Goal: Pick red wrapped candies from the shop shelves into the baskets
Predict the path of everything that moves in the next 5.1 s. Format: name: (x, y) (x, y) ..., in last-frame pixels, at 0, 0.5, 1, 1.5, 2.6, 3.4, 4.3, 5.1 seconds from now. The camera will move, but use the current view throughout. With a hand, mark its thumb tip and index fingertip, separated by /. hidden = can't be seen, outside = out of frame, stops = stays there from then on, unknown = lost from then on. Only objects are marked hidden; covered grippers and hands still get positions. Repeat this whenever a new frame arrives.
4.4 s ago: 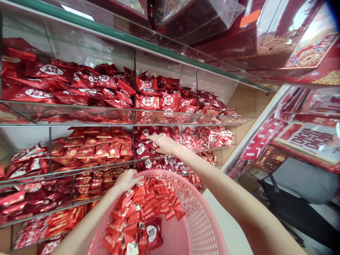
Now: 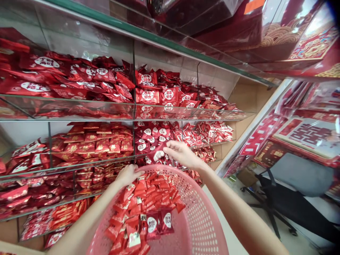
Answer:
dark red candy with white label: (159, 155) (166, 215) (164, 216) (164, 216) (165, 218) (165, 216) (165, 216) hidden
dark red candy with white label: hidden hidden hidden hidden (167, 197) (160, 214) stops
dark red candy with white label: hidden hidden hidden hidden hidden hidden (169, 151) (149, 221)
right hand: (163, 146)/(165, 152) (167, 205)/(168, 210) (161, 184)/(165, 186) (161, 140)/(173, 135) (163, 199)/(163, 201) (167, 169)/(174, 177) (176, 151)/(182, 152) (153, 227)/(157, 218)

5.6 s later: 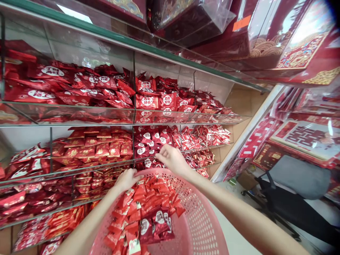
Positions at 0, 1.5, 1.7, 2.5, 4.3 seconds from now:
pink perforated plastic basket: (158, 224) (159, 225) (158, 226) (159, 215) (158, 224)
right hand: (157, 155)/(161, 158) (168, 166)/(172, 162) (163, 208)/(166, 203) (162, 140)/(164, 140) (178, 215)/(178, 216)

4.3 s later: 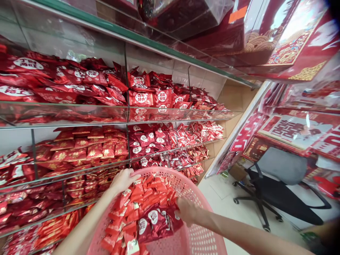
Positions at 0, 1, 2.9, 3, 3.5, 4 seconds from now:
pink perforated plastic basket: (157, 223) (159, 218) (156, 213) (156, 213) (157, 214) (157, 218)
right hand: (177, 212)/(176, 213) (162, 142)/(159, 138) unknown

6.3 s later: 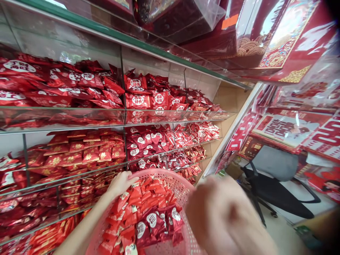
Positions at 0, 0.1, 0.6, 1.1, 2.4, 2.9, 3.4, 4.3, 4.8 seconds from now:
pink perforated plastic basket: (153, 224) (155, 224) (156, 222) (155, 228) (158, 219) (156, 214) (157, 221) (154, 227) (156, 224)
dark red candy with white label: hidden hidden hidden (168, 153) (168, 214) stops
dark red candy with white label: hidden hidden hidden hidden hidden hidden (151, 138) (147, 223) (158, 227)

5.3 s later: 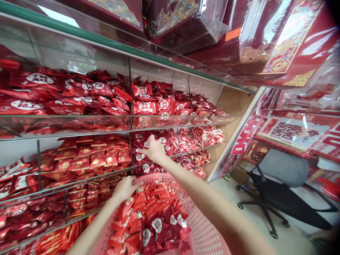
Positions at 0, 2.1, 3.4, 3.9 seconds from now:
pink perforated plastic basket: (162, 227) (160, 232) (159, 236) (159, 237)
dark red candy with white label: (182, 222) (184, 223) (186, 223) (188, 226)
dark red candy with white label: hidden hidden (174, 169) (174, 217)
right hand: (142, 150)/(148, 142) (201, 246)/(200, 248) (177, 175)/(176, 169) (173, 215)/(177, 220)

